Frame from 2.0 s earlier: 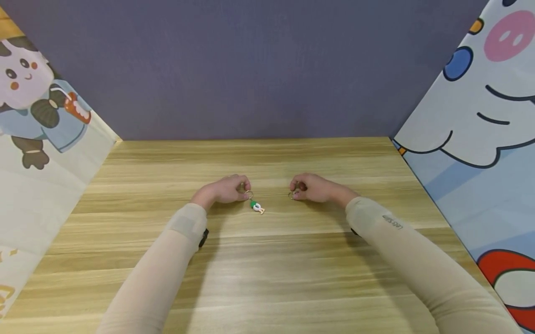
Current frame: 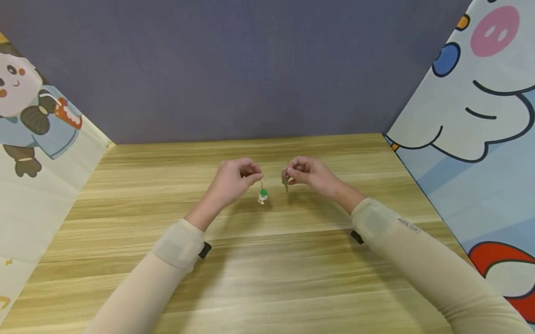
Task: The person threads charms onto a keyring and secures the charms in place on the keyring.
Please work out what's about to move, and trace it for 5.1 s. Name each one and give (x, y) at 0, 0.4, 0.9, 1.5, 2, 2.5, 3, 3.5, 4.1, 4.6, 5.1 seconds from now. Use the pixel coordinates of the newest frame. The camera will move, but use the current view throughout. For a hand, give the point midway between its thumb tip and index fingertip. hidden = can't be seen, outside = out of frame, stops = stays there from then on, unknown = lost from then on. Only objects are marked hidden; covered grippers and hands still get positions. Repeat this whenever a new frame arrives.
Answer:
silver key with small ring: (285, 181) (286, 184) (277, 182) (275, 182) (275, 183) (274, 184) (276, 190) (279, 194) (280, 189) (281, 185) (281, 180)
right hand: (289, 173) (282, 176) (278, 174) (277, 175) (276, 177) (274, 179) (272, 187) (271, 186) (273, 182) (274, 176) (276, 171)

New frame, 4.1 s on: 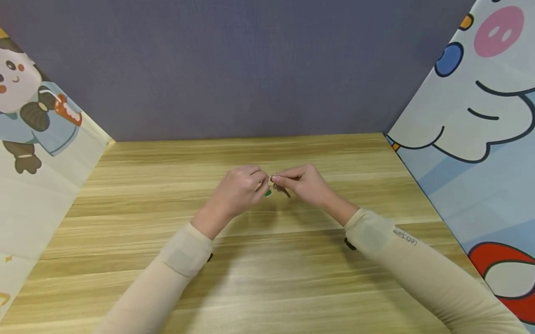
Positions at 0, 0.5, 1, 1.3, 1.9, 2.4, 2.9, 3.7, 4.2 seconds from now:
right hand: (275, 180) (275, 175) (278, 169) (279, 172) (279, 181) (279, 180) (280, 178) (280, 176) (278, 182)

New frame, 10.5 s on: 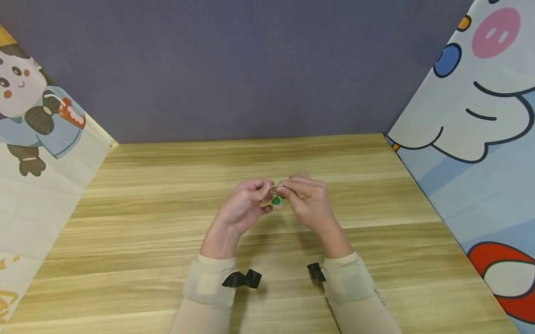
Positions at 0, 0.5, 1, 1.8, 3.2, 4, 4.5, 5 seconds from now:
green and white charm keychain: (276, 200) (277, 199) (279, 199) (279, 197) (277, 200) (274, 200) (266, 207) (255, 194)
silver key with small ring: (282, 193) (282, 193) (284, 192) (284, 191) (285, 192) (283, 191) (293, 189) (300, 185)
right hand: (280, 190) (280, 189) (282, 189) (281, 189) (283, 190) (280, 191) (286, 189) (294, 183)

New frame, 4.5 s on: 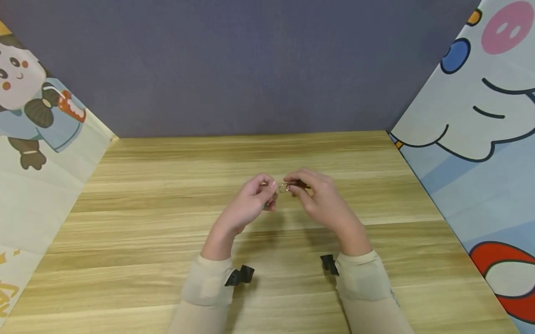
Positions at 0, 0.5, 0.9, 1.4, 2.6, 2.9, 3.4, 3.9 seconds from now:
green and white charm keychain: (267, 204) (257, 191) (256, 189) (263, 186) (264, 186) (264, 185) (263, 197) (261, 199)
silver key with small ring: (295, 186) (302, 182) (305, 186) (308, 182) (305, 186) (304, 185) (299, 199) (295, 199)
left hand: (279, 189) (271, 194) (268, 192) (269, 188) (266, 189) (265, 188) (265, 199) (264, 203)
right hand: (288, 186) (297, 180) (297, 185) (303, 181) (302, 189) (302, 188) (296, 201) (294, 202)

